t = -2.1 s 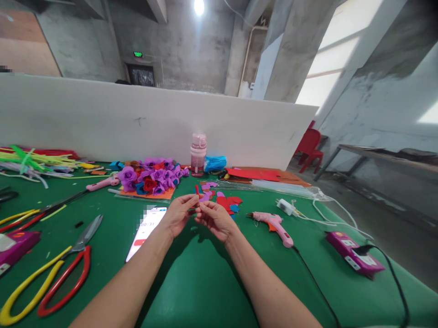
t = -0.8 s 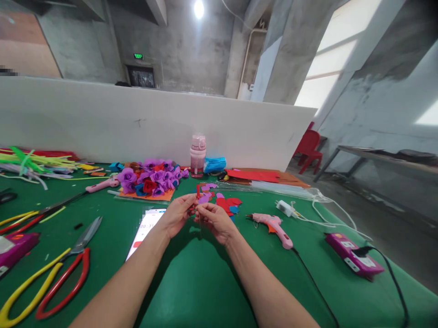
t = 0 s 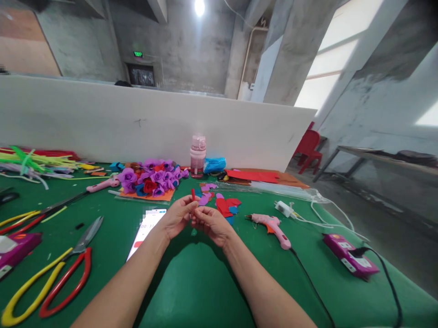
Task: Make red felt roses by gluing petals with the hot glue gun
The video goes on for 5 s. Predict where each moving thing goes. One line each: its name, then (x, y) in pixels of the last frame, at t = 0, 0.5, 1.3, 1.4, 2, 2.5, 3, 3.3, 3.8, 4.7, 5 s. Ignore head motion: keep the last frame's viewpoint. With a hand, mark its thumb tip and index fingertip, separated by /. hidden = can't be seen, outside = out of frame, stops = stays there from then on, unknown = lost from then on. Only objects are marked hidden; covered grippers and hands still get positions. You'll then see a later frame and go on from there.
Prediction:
wire stem with red felt bud: (194, 198) (194, 196) (202, 193) (202, 191) (198, 199) (188, 191) (189, 196) stops
red felt petal: hidden hidden hidden hidden hidden (231, 196) (232, 201) (224, 203) (247, 192) (231, 204) (234, 199)
left hand: (200, 203)/(199, 201) (200, 201)/(196, 206) (209, 198)/(207, 195) (207, 196)/(206, 195) (203, 205)/(202, 205) (194, 195)/(195, 198) (202, 204)/(199, 207) stops
right hand: (196, 210)/(194, 214) (196, 211)/(194, 214) (203, 205)/(201, 208) (203, 205)/(200, 208) (198, 213)/(196, 217) (231, 186)/(226, 189) (223, 211)/(223, 212) (230, 200)/(229, 203) (255, 190)/(251, 192) (235, 200)/(231, 199) (223, 211)/(222, 210)

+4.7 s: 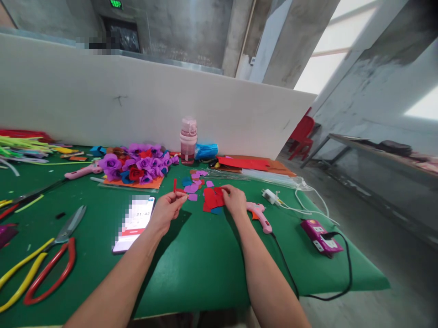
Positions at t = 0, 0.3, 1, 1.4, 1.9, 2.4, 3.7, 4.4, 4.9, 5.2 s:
red felt petal: (209, 203) (208, 202) (209, 194) (213, 191) (193, 198) (194, 199) (206, 191) (195, 208) (198, 206) (198, 206)
right hand: (224, 189)/(220, 188) (211, 199)/(211, 199) (215, 197)/(212, 201) (222, 188)/(219, 190) (199, 201)/(200, 198) (198, 197)/(197, 202) (214, 191)/(214, 191) (199, 211)/(201, 209) (199, 206)/(202, 206) (203, 202)/(203, 205)

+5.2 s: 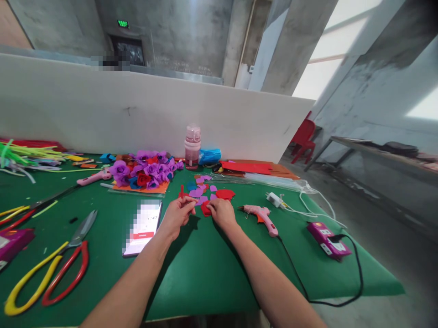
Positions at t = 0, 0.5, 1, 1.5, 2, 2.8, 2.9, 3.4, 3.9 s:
right hand: (208, 206)/(209, 209) (212, 204)/(212, 207) (209, 212)/(209, 214) (210, 213)/(210, 212) (211, 209)/(211, 212) (213, 209)/(211, 212) (213, 209)/(210, 213) (216, 201)/(215, 204) (206, 203)/(205, 209)

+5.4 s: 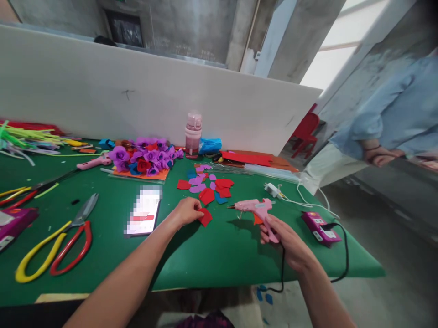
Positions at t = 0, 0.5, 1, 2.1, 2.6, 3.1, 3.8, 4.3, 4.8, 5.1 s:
pink hot glue gun: (257, 210) (240, 215) (235, 221) (227, 225) (227, 225) (226, 225) (225, 225) (225, 224) (227, 223) (228, 221)
right hand: (266, 217)/(264, 227) (246, 223)/(244, 229) (238, 228)/(233, 230) (232, 235)/(229, 240) (231, 235)/(229, 240) (231, 235)/(230, 241) (230, 235)/(229, 239) (229, 234)/(228, 238) (232, 231)/(231, 238) (234, 230)/(231, 236)

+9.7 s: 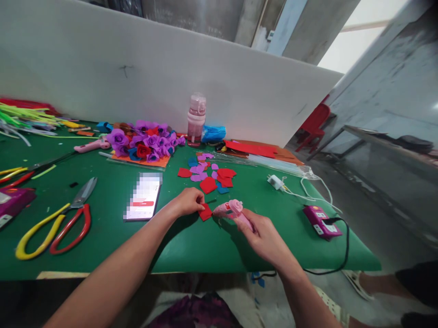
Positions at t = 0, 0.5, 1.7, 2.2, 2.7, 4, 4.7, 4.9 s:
wire stem with red felt bud: (208, 202) hidden (205, 168) (213, 174) stops
pink hot glue gun: (232, 210) (261, 192) stops
red felt petal: (205, 212) (204, 201) (222, 164) (220, 163) (219, 164) stops
left hand: (202, 209)/(202, 209) (204, 196)/(201, 198) (206, 167)/(209, 168) (218, 176)/(216, 180) stops
right hand: (236, 219)/(234, 224) (265, 193)/(262, 200) (226, 164)/(223, 167) (225, 164)/(222, 167) (225, 164)/(223, 169) (223, 164)/(221, 169) (217, 167)/(216, 167) (212, 171)/(214, 164)

